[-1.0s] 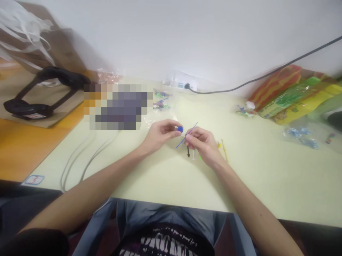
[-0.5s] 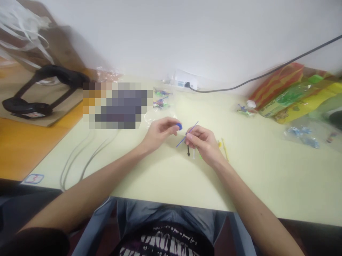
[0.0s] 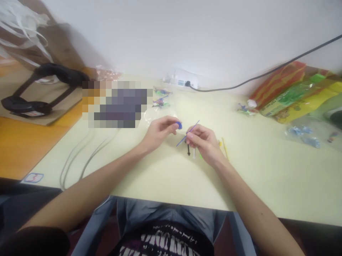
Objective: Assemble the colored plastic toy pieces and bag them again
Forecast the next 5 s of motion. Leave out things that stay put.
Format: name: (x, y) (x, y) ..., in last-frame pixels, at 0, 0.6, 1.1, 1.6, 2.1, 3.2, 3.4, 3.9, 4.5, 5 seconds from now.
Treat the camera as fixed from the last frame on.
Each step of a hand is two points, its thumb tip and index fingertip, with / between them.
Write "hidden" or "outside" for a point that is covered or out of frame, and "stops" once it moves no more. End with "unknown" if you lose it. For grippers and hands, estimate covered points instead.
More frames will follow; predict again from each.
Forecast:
small blue plastic base: (179, 125) (178, 125) (180, 128) (180, 128) (180, 128) (179, 127) (179, 126) (179, 127) (182, 132) (182, 133)
blue plastic stick: (188, 133) (187, 133) (185, 135) (186, 135) (186, 135) (187, 135) (187, 135) (187, 135) (183, 137) (182, 138)
left hand: (180, 126)/(180, 124) (178, 126)/(179, 123) (183, 132)/(181, 126) (182, 133)/(180, 127) (182, 132)/(181, 127) (181, 130)/(180, 126) (181, 130)/(180, 126) (181, 130)/(180, 126) (184, 137)/(184, 130) (184, 138)/(185, 131)

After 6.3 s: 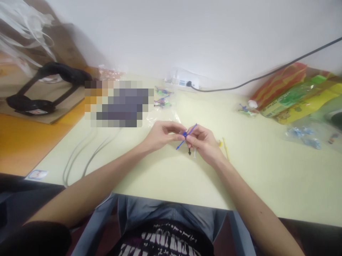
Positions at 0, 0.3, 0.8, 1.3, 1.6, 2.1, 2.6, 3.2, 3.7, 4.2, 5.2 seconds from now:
small blue plastic base: (184, 134) (185, 136) (185, 136) (178, 135) (175, 136) (173, 137) (173, 137) hidden hidden hidden hidden
blue plastic stick: (186, 137) (187, 138) (189, 137) (183, 136) (179, 138) (175, 140) stops
small black plastic base: hidden hidden hidden (187, 139) (187, 139) (186, 138) (185, 138) (182, 131) stops
black plastic arrow stick: (190, 151) (190, 151) (190, 151) (190, 151) (190, 151) (190, 151) (190, 151) (190, 151) (190, 151) (190, 143) (189, 141)
left hand: (185, 140)/(185, 131) (185, 141)/(186, 134) (186, 141)/(185, 135) (179, 140)/(179, 136) (178, 142)/(177, 137) (179, 142)/(182, 132) (182, 142)/(188, 137) (182, 137)/(183, 130) (182, 137)/(183, 130) (182, 137)/(183, 130) (182, 136)/(185, 128)
right hand: (186, 138)/(188, 136) (185, 139)/(188, 137) (185, 140)/(190, 139) (202, 128)/(204, 129) (187, 144)/(187, 137) (185, 141)/(184, 135) (184, 141)/(187, 134) (193, 141)/(193, 142) (194, 144)/(190, 140) (191, 144)/(187, 146) (195, 137)/(186, 140)

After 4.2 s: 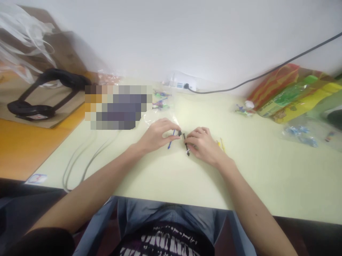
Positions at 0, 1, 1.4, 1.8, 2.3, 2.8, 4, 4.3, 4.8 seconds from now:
small black plastic base: (180, 133) (179, 131) (179, 129) (180, 130) (181, 131) (183, 133) (184, 137) (183, 139) (184, 133)
black plastic arrow stick: (186, 144) (184, 142) (183, 133) (182, 135) (180, 136) (179, 138) (182, 142) (183, 143) (186, 133)
left hand: (180, 138)/(181, 132) (180, 137)/(182, 129) (179, 133)/(180, 128) (180, 134)/(182, 128) (181, 135)/(182, 128) (183, 138)/(184, 130) (183, 142)/(185, 135) (183, 143)/(185, 137) (183, 138)/(185, 132)
right hand: (189, 145)/(185, 147) (193, 138)/(184, 141) (193, 134)/(188, 137) (193, 136)/(187, 139) (191, 137)/(185, 141) (188, 139)/(186, 141) (188, 140)/(189, 141) (187, 140)/(190, 133) (194, 132)/(200, 123)

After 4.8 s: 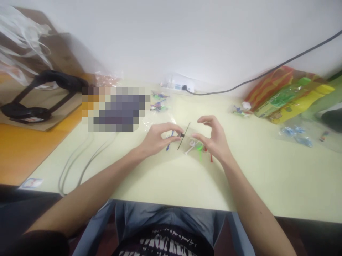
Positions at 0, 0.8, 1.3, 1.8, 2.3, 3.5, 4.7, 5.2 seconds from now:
small black plastic base: (182, 134) (176, 139) stops
black plastic arrow stick: (184, 135) (178, 142) (174, 143) stops
small white plastic base: (191, 143) (191, 143) (189, 140) (184, 142) (181, 137) (181, 135) (180, 142) (183, 139)
white plastic stick: (190, 148) (190, 148) (190, 148) (190, 148) hidden (180, 144) (180, 148) (185, 144)
left hand: (181, 140)/(183, 134) (178, 144)/(181, 139) (179, 144)/(184, 134) (182, 145)/(187, 142) (181, 141)/(181, 137) (181, 139)/(181, 133) (181, 144)/(182, 141) (183, 142)/(184, 138)
right hand: (192, 134)/(198, 125) (191, 146)/(191, 144) (189, 143)/(190, 138) (186, 145)/(186, 137) (188, 152)/(189, 158) (187, 145)/(179, 151) (185, 147)/(184, 148) (210, 132)/(203, 128)

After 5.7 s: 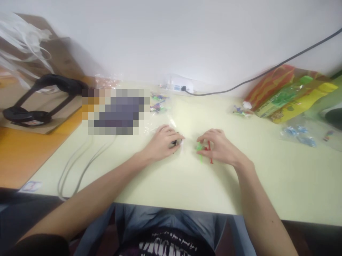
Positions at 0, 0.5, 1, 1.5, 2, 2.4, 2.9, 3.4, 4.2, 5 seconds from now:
small green plastic base: (199, 147) (198, 148) (200, 137) (200, 136) (188, 151) (184, 145) (183, 143) (183, 143) (183, 141) (186, 144)
green plastic stick: (203, 155) (203, 155) (203, 155) (203, 155) (203, 155) (203, 155) (196, 149) (192, 144) (196, 144) (186, 145)
left hand: (180, 144)/(185, 141) (177, 145)/(185, 140) (183, 146)/(184, 141) (180, 145)/(185, 138) (186, 155)/(193, 152) (182, 149)/(185, 144) (181, 146)/(184, 143) (182, 147)/(184, 142) (183, 145)/(185, 139) (184, 148)/(186, 141)
right hand: (197, 152)/(198, 145) (197, 151)/(197, 149) (198, 141)/(199, 138) (198, 141)/(199, 136) (188, 159)/(189, 145) (200, 152)/(201, 152) (202, 150)/(202, 154) (197, 140)/(197, 142) (196, 139)/(200, 138) (187, 145)/(192, 145)

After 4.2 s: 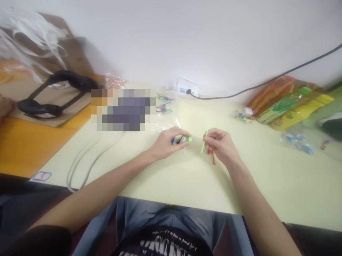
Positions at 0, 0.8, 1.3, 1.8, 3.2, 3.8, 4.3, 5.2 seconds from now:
small green plastic base: (190, 139) (192, 143) (197, 144) (191, 143) stops
green plastic stick: (204, 142) (195, 143) (202, 139) (193, 147) stops
small red plastic base: (209, 151) (209, 151) (209, 151) (209, 151) (209, 151) (209, 151) (209, 151) (200, 142)
left hand: (189, 143)/(191, 138) (190, 146)/(192, 140) (195, 146)/(198, 142) (190, 147)/(193, 142) (185, 147)/(189, 135) (188, 144)/(195, 144) (189, 148)/(197, 142) (202, 146)/(204, 142)
right hand: (202, 139)/(206, 138) (194, 143)/(197, 144) (222, 126)/(225, 132) (212, 138)/(213, 139) (211, 153)/(207, 146) (216, 151)/(211, 144) (215, 151)/(212, 149) (205, 145)/(205, 148)

